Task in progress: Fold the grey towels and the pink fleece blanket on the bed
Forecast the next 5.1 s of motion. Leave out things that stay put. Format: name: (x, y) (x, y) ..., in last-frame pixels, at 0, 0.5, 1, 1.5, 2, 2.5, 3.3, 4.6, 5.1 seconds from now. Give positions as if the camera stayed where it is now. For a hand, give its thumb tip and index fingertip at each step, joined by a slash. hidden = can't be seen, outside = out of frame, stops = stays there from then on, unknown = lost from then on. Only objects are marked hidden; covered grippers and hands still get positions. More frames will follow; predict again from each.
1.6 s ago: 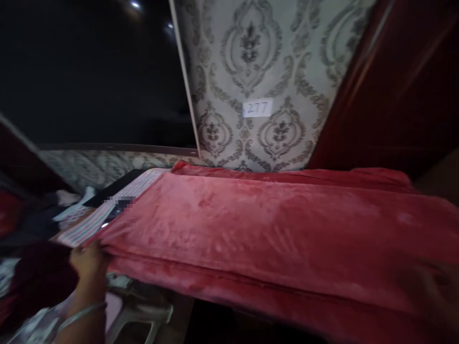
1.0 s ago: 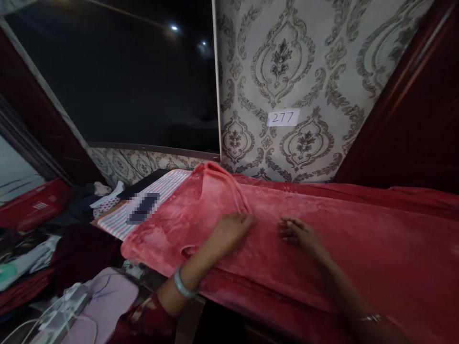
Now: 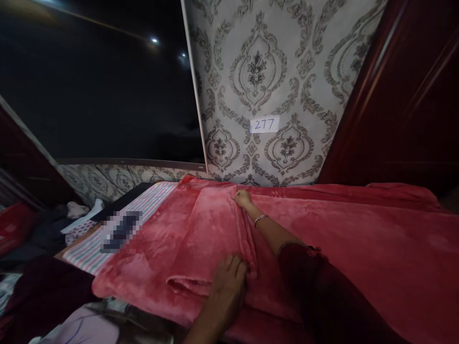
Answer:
pink fleece blanket: (316, 234) (334, 250) (340, 251) (347, 251) (354, 262) (338, 265) (338, 264) (343, 263) (348, 266)
left hand: (235, 278)/(248, 272) (247, 293)/(261, 278) (259, 289)/(269, 284) (269, 296)/(278, 288) (280, 299)/(285, 290) (288, 300)/(288, 289) (201, 293)/(203, 295) (258, 191)/(261, 191) (261, 190)/(262, 185)
right hand: (231, 191)/(234, 195) (253, 196)/(254, 202) (261, 197)/(260, 198) (261, 201)/(260, 200) (261, 214)/(262, 203) (267, 260)/(263, 236) (266, 270)/(260, 250) (268, 274)/(257, 254) (265, 281)/(259, 254)

